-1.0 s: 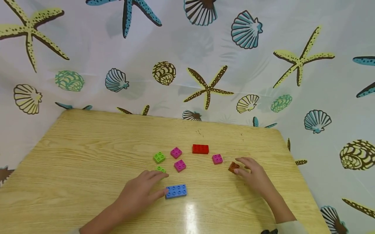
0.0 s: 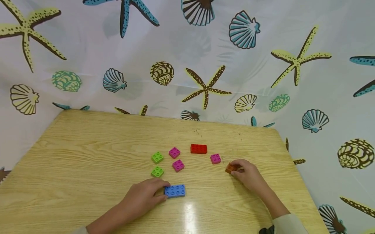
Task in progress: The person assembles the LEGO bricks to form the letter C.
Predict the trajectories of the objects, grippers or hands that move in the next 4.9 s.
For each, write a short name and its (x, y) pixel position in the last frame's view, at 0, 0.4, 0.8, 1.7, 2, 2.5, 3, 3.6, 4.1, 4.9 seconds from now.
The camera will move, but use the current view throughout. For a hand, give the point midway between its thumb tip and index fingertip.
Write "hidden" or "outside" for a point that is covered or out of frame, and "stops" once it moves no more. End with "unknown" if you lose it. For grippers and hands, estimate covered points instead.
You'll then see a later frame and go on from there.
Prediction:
long blue brick: (175, 191) (177, 191) (180, 190) (187, 189) stops
square orange-brown brick: (231, 168) (225, 172) (216, 177) (200, 187) stops
left hand: (161, 184) (164, 184) (167, 182) (173, 181) (173, 181) (173, 181) (173, 181) (173, 180) (169, 178) (153, 167)
right hand: (217, 163) (212, 167) (203, 172) (189, 181) (187, 183) (187, 182) (187, 182) (187, 179) stops

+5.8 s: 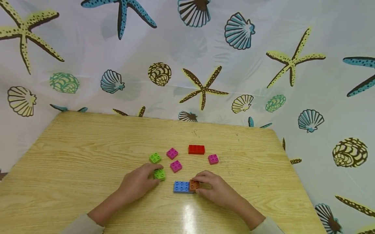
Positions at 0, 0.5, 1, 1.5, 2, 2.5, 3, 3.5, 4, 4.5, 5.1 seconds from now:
square lime green brick: (159, 175) (169, 180) (173, 183) (174, 185) (174, 185) (174, 184) (174, 187) stops
square lime green brick: (155, 158) (155, 158) (155, 158) (155, 158) (155, 158) (155, 158) (155, 158) (155, 157) (155, 158) (158, 162) (168, 174)
left hand: (155, 168) (163, 173) (167, 175) (168, 177) (169, 178) (169, 177) (158, 160) (151, 152) (151, 153) (153, 156) (163, 167)

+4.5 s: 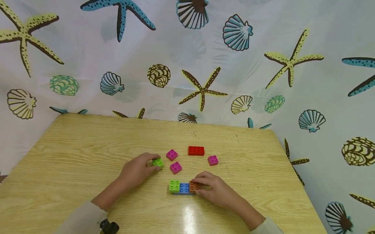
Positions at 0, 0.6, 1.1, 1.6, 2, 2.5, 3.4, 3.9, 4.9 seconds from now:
square lime green brick: (158, 163) (168, 174) (174, 181) (175, 183) (175, 183) (175, 182) (175, 188) stops
square pink brick: (176, 168) (176, 168) (176, 168) (176, 168) (176, 168) (176, 168) (176, 166) (175, 166) (174, 178)
left hand: (153, 158) (163, 168) (168, 175) (170, 175) (170, 176) (169, 176) (168, 160) (169, 161) (167, 170)

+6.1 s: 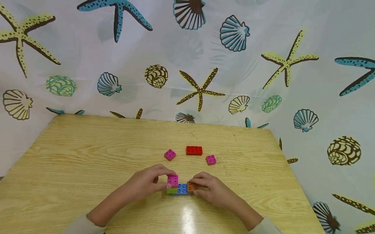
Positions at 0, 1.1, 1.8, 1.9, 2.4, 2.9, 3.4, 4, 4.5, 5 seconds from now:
square pink brick: (170, 155) (170, 155) (169, 154) (169, 154) (165, 156) (168, 160) (171, 175) (173, 177) stops
left hand: (166, 173) (163, 149) (162, 150) (162, 150) (160, 150) (162, 155) (165, 168) (167, 170) stops

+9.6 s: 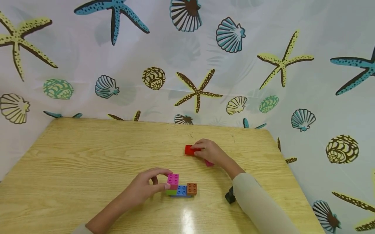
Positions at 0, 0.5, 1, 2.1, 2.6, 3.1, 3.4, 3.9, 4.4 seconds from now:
long red brick: (192, 150) (191, 154) (188, 166) (184, 177) stops
right hand: (183, 148) (183, 151) (180, 163) (176, 174) (175, 174) (175, 175) (175, 175) (175, 175) (180, 168)

